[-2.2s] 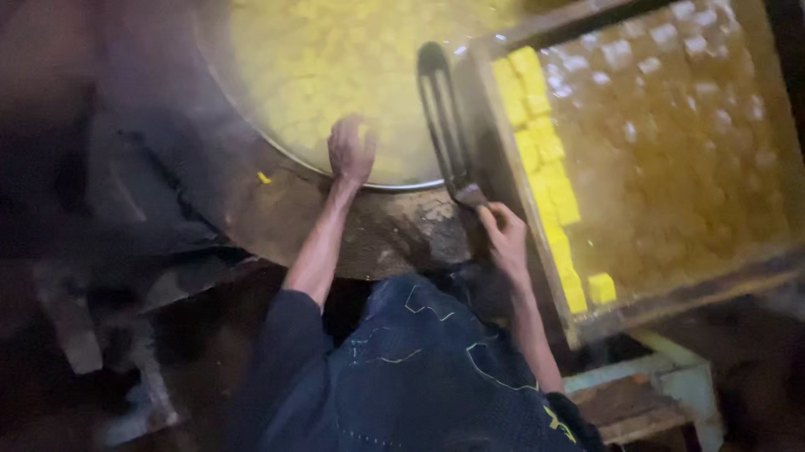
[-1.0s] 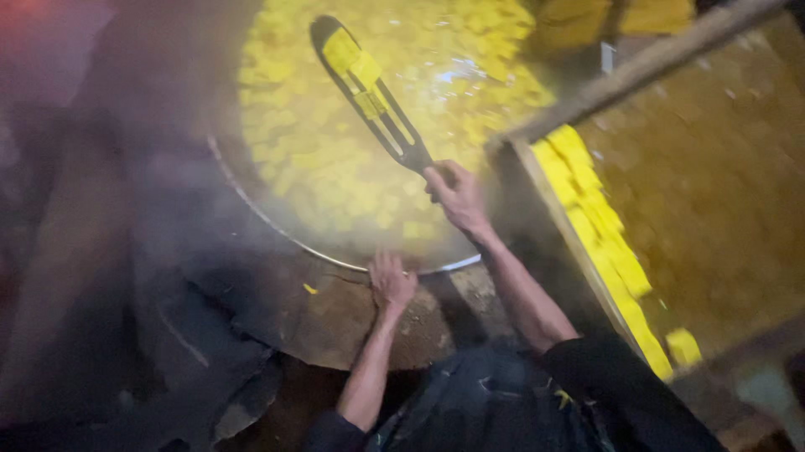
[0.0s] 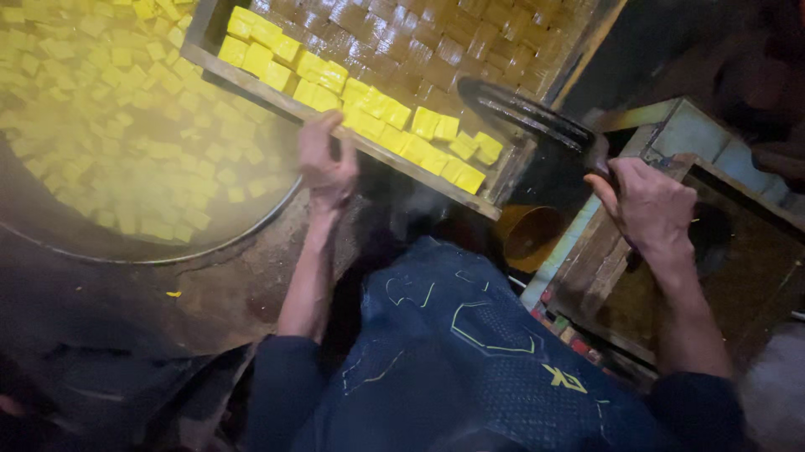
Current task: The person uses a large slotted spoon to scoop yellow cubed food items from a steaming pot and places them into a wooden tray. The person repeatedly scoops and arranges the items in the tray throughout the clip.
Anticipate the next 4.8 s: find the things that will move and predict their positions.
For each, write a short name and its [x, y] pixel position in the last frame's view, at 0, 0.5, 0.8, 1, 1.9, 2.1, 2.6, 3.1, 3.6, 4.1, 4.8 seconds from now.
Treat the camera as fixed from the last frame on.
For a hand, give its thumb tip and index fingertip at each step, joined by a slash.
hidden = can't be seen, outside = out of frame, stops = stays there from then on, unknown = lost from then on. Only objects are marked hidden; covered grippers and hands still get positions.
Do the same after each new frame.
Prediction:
black slotted spatula: [545, 127] [583, 119] [536, 101] [418, 78] [225, 149] [179, 154] [219, 138] [191, 124] [89, 72] [322, 24] [345, 25]
scoopful of yellow tofu cubes: hidden hidden hidden hidden hidden [155, 145] [216, 131] [173, 111] [38, 41] outside [320, 28]
left hand: [345, 129]/[339, 114] [495, 162]/[491, 150] [435, 137]/[444, 115] [344, 136]/[330, 110] [275, 218]/[254, 214] [275, 218]/[257, 214] [273, 217]/[253, 212] [272, 218]/[255, 214] [272, 216]/[254, 212] [256, 166]/[234, 157] [271, 111]/[251, 94]
right hand: [586, 182]/[612, 173] [626, 184]/[648, 180] [577, 175]/[594, 166] [478, 159]/[479, 151] [224, 155]/[244, 150] [204, 163]/[225, 169] [242, 152]/[261, 151] [196, 137]/[220, 136] [142, 104]/[155, 107] [377, 65]/[391, 66] [405, 90]/[412, 79]

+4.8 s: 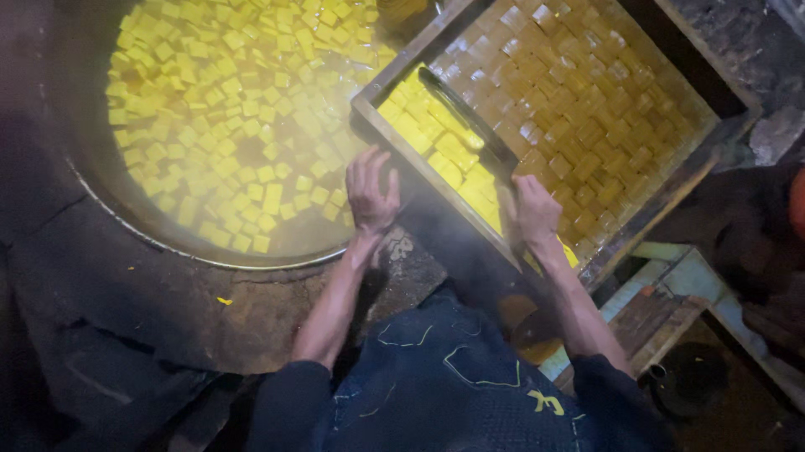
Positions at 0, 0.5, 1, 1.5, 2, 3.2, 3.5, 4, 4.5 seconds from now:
black slotted spatula: [474, 126] [540, 148] [386, 158] [325, 171] [259, 147] [439, 126] [544, 184] [535, 194] [423, 181]
scoopful of yellow tofu cubes: hidden hidden hidden hidden [249, 131] [411, 92] [526, 160] [508, 187] [506, 174]
left hand: [394, 172]/[386, 154] [451, 84]/[449, 72] [312, 201]/[285, 185] [324, 243]/[297, 234] [328, 247]/[308, 239] [320, 244]/[298, 231] [362, 206]/[348, 191] [390, 217]/[380, 202] [335, 233]/[312, 221]
right hand: [506, 189]/[514, 183] [551, 223]/[568, 217] [425, 194]/[428, 187] [339, 183]/[356, 184] [280, 167]/[287, 175] [488, 181]/[489, 175] [582, 238]/[592, 234] [566, 249]/[579, 245] [478, 237]/[476, 226]

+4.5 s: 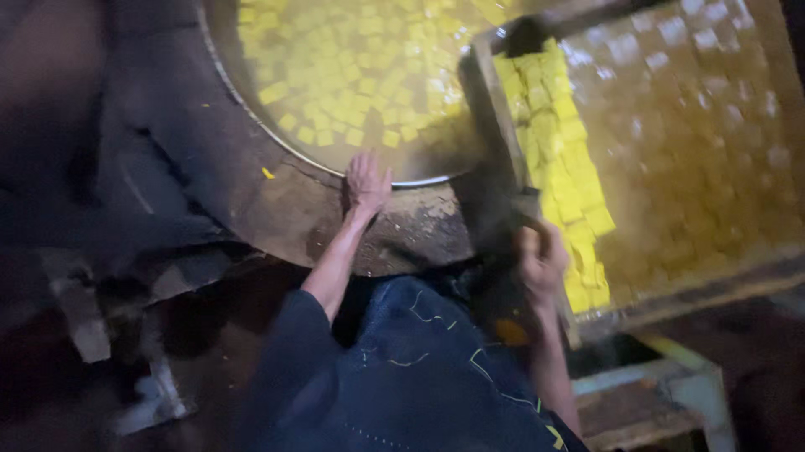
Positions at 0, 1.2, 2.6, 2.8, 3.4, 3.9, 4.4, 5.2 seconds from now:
black slotted spatula: [506, 151] [398, 102] outside outside [673, 276] [716, 323] [730, 358] [723, 361]
scoopful of yellow tofu cubes: hidden [393, 89] outside outside [677, 243] [638, 269] [628, 272] [610, 271]
left hand: [395, 166]/[380, 144] [404, 187]/[393, 179] [390, 175]/[384, 166] [386, 173]/[379, 159] [402, 164]/[400, 150] [562, 220]/[571, 196] [616, 259]/[642, 245] [634, 273]/[637, 263]
right hand: [530, 229]/[533, 219] [411, 134]/[417, 135] [385, 42]/[391, 52] [429, 62]/[427, 73] [681, 353]/[690, 356] [706, 397]/[724, 409] [708, 431]/[724, 442] [696, 430]/[705, 439]

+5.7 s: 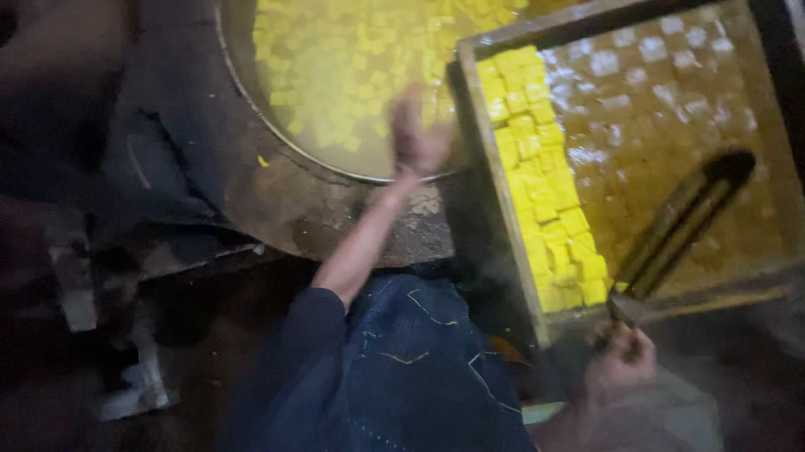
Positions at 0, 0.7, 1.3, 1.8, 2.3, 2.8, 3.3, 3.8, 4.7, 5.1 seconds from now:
black slotted spatula: [669, 242] [376, 121] [349, 69] [382, 72] [409, 9] [599, 122] [585, 120] [438, 65] [364, 83] [372, 85]
scoopful of yellow tofu cubes: hidden hidden [342, 44] [378, 55] outside [596, 94] [556, 89] [559, 78] stops
left hand: [445, 122]/[422, 88] [366, 158]/[347, 139] [370, 167]/[353, 150] [373, 168]/[356, 152] [371, 163]/[354, 147] [508, 155]/[510, 125] [477, 145]/[476, 121] [372, 158]/[362, 145] [380, 184]/[372, 170] [380, 179]/[374, 173]
right hand: [621, 327]/[626, 330] [389, 138]/[404, 142] [364, 104]/[374, 105] [387, 118]/[396, 123] [429, 75]/[429, 81] [605, 171]/[608, 180] [568, 178]/[584, 178] [460, 138]/[468, 133] [367, 77]/[376, 82] [386, 106]/[394, 112]

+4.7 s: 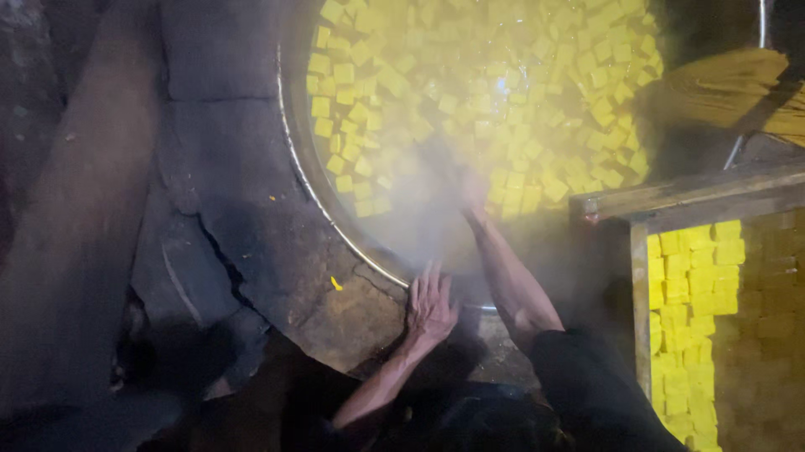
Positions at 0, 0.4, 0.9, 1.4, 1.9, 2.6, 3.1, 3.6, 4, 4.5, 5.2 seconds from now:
black slotted spatula: [443, 161] [455, 171] [476, 163] [546, 158] [756, 391] [751, 396] outside [787, 406] [542, 228] [480, 197] [454, 127]
scoopful of yellow tofu cubes: hidden [443, 144] [476, 143] [564, 122] [789, 382] [733, 394] [722, 368] [746, 393] [746, 393] hidden hidden
left hand: [459, 300]/[447, 277] [461, 298]/[451, 284] [460, 294]/[450, 280] [455, 277]/[444, 255] [520, 319]/[518, 302] [638, 386]/[651, 371] [740, 403]/[742, 394] [651, 399]/[662, 384] [468, 273]/[458, 264] [464, 286]/[450, 273] [465, 291]/[452, 279]
right hand: [450, 159]/[456, 158] [473, 205]/[477, 204] [480, 188]/[485, 190] [568, 235]/[552, 235] outside outside outside outside [568, 313]/[561, 304] [500, 234]/[503, 236] [464, 175]/[469, 178]

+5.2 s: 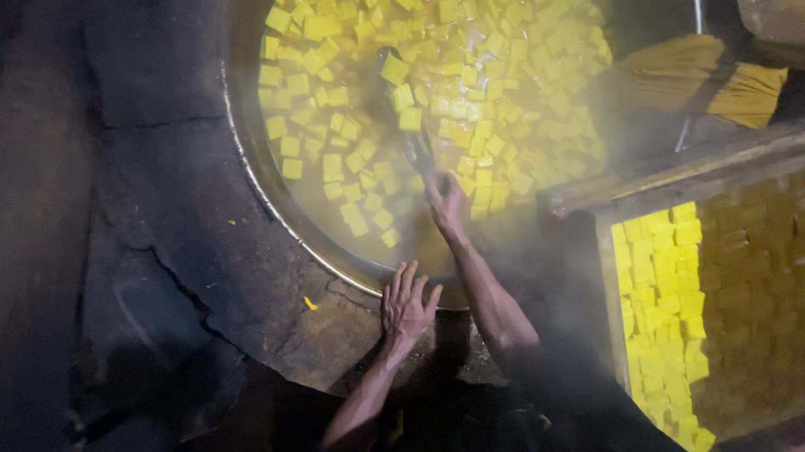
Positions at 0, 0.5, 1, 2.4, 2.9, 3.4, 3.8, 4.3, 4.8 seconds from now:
black slotted spatula: [410, 126] [452, 167] [477, 119] [771, 443] outside [750, 447] [576, 247] [451, 198] [452, 153]
scoopful of yellow tofu cubes: [402, 94] [451, 149] [478, 77] [716, 421] [709, 419] [715, 428] [715, 428] hidden hidden
left hand: [437, 289]/[423, 278] [438, 290]/[423, 278] [430, 278]/[417, 264] [685, 382]/[702, 369] [709, 410]/[744, 412] [649, 416]/[670, 414] [439, 282]/[432, 266] [444, 288]/[425, 262] [447, 294]/[430, 272]
right hand: [425, 174]/[431, 176] [458, 189]/[465, 188] [501, 196]/[491, 195] outside outside outside [575, 340]/[576, 322] [460, 226]/[468, 219] [454, 166]/[471, 160]

